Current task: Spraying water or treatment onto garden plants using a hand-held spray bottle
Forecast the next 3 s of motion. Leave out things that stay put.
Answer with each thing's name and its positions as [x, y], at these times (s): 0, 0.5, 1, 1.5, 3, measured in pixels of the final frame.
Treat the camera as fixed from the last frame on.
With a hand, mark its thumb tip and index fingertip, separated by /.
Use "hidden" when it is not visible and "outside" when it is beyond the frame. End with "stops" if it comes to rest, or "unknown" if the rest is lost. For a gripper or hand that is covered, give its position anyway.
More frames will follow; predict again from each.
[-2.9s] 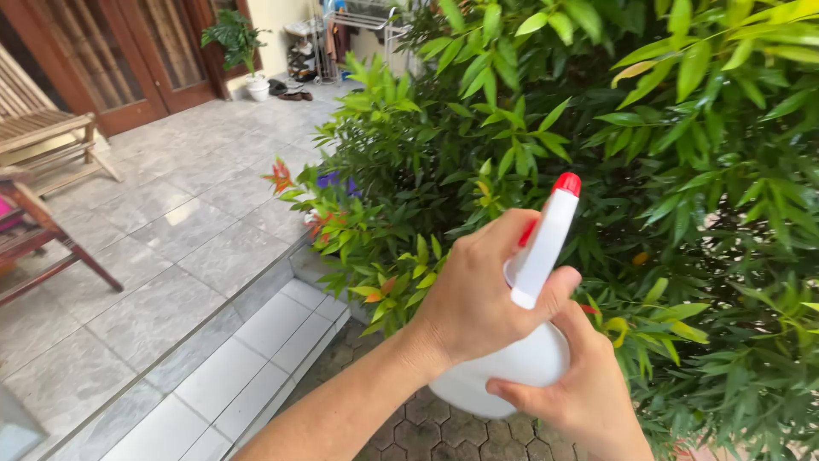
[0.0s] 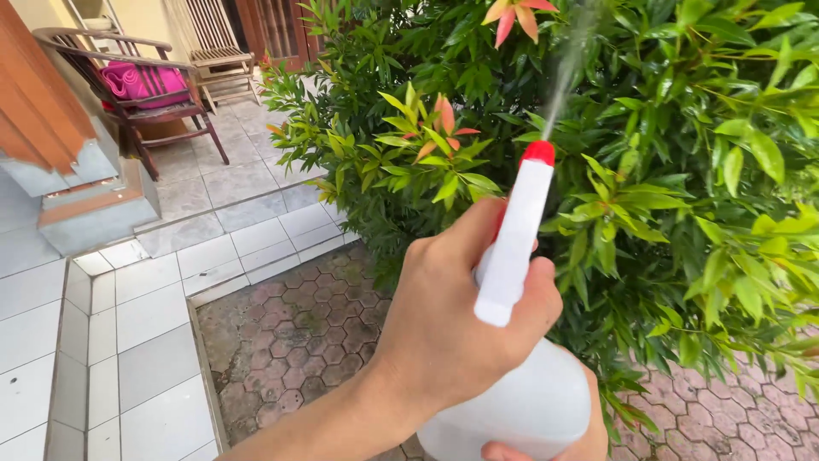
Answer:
white spray bottle with red nozzle: [508, 346] [810, 416] outside outside outside
left hand: [552, 270]/[512, 271] outside/[789, 327] outside outside outside

